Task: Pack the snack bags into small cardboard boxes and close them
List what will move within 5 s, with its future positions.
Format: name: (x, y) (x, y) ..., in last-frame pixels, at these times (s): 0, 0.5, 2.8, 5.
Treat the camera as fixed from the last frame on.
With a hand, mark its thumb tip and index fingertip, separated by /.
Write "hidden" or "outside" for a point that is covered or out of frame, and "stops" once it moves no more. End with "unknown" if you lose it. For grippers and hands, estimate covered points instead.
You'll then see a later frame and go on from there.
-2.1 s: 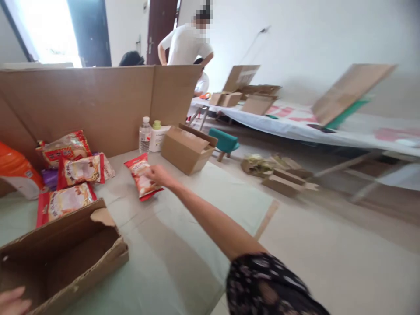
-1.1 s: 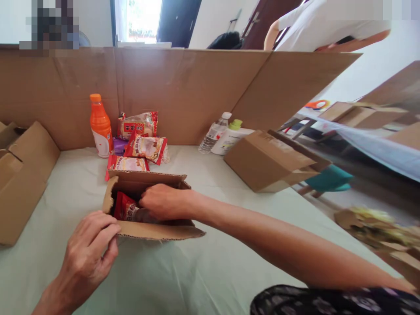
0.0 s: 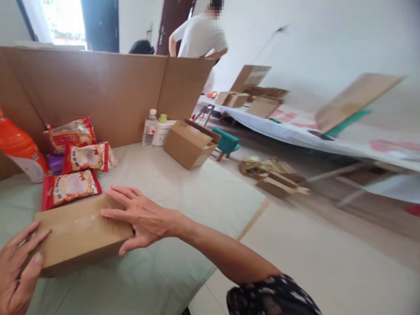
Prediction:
small cardboard box: (85, 232) (127, 219) (232, 174) (232, 174)
red snack bag: (87, 157) (87, 157) (87, 157) (30, 228)
left hand: (39, 256)/(47, 231) (93, 224)/(100, 209) outside unknown
right hand: (118, 264)/(101, 214) (156, 238)/(138, 213) (134, 220)/(124, 215) (67, 221)/(65, 220)

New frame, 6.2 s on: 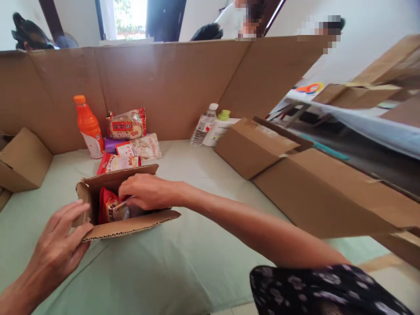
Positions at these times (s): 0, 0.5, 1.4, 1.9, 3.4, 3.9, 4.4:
small cardboard box: (125, 206) (128, 205) (119, 204) (176, 207) (228, 153) stops
small cardboard box: (25, 160) (25, 160) hidden hidden (13, 165) (46, 185) (101, 218)
red snack bag: (115, 207) (125, 201) hidden hidden hidden hidden hidden
red snack bag: (119, 163) (119, 163) (119, 163) (119, 163) (119, 163) (119, 163) (159, 192)
left hand: (84, 229)/(92, 227) (96, 223)/(93, 198) (94, 214)/(102, 202) (150, 197)/(160, 191) (8, 156)/(1, 157) unknown
right hand: (129, 202)/(126, 206) (158, 189)/(150, 189) (149, 219)/(140, 193) (209, 233)/(194, 205) (160, 221)/(153, 211) (136, 167)/(134, 160) (160, 189)/(162, 186)

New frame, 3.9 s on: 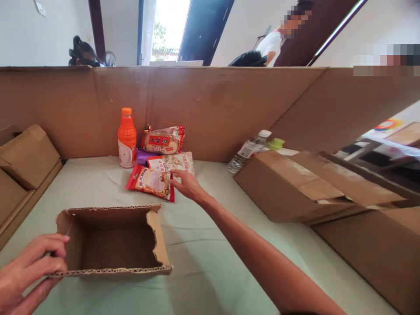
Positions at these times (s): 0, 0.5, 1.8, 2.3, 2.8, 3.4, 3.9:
small cardboard box: (86, 185) (150, 237) (180, 250) (180, 239) (194, 242) (186, 236) (254, 245)
red snack bag: (151, 181) (199, 216) (156, 231) (170, 235) (170, 235) hidden hidden
right hand: (170, 181)/(167, 174) (197, 212)/(198, 209) (174, 234)/(176, 236) (236, 255)/(220, 224) (225, 245)/(220, 201) (219, 295)/(195, 235) (272, 281)/(256, 242)

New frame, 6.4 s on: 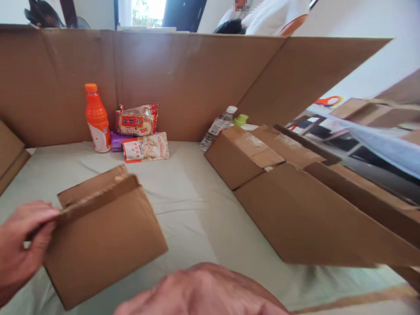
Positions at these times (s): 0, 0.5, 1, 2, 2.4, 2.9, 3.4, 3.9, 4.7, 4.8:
small cardboard box: hidden (134, 247) (131, 202) (134, 191) (136, 192) (142, 200) (139, 205) (137, 205) (141, 193) (139, 194)
red and clear rice cracker bag: (136, 120) (136, 120) (136, 120) (139, 111) (152, 124) (163, 158) (135, 169) (146, 174) (137, 188) (137, 188)

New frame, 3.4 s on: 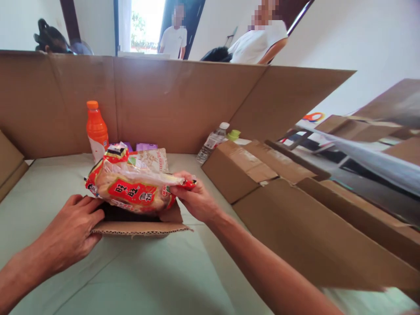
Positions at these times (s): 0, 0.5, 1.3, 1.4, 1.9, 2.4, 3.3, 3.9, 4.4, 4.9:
small cardboard box: (138, 220) (136, 221) (139, 209) (138, 210) (143, 207) (142, 206) (213, 176) (215, 173) stops
small cardboard box: hidden hidden hidden hidden hidden hidden hidden hidden outside (65, 189)
red and clear rice cracker bag: (135, 186) (145, 190) (136, 204) (136, 204) (136, 204) hidden hidden hidden hidden hidden
left hand: (92, 227)/(98, 228) (95, 220)/(100, 220) (97, 221)/(103, 215) (98, 222)/(103, 221) (109, 214)/(114, 201) (109, 208)/(118, 187) (181, 215)/(182, 192) (190, 237)/(195, 214) outside (31, 209)/(35, 212)
right hand: (171, 188)/(173, 183) (184, 193)/(183, 192) (161, 194)/(149, 191) (154, 193)/(143, 184) (179, 197)/(170, 177) (169, 222)/(161, 193) (223, 186)/(231, 172) (229, 191)/(249, 173) unknown

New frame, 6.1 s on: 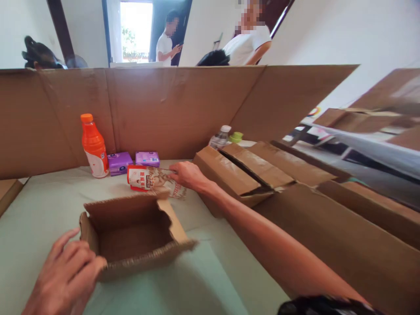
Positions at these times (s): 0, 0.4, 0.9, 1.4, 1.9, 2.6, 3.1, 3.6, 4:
small cardboard box: (104, 215) (119, 214) (119, 214) (119, 214) (119, 214) (119, 214) (119, 214) (119, 214) (117, 221)
beige and orange snack pouch: (156, 181) (221, 228) outside outside outside (180, 302) outside (140, 258) (113, 203)
right hand: (173, 175)/(173, 177) (237, 219)/(239, 226) outside outside outside outside outside/(192, 314) unknown

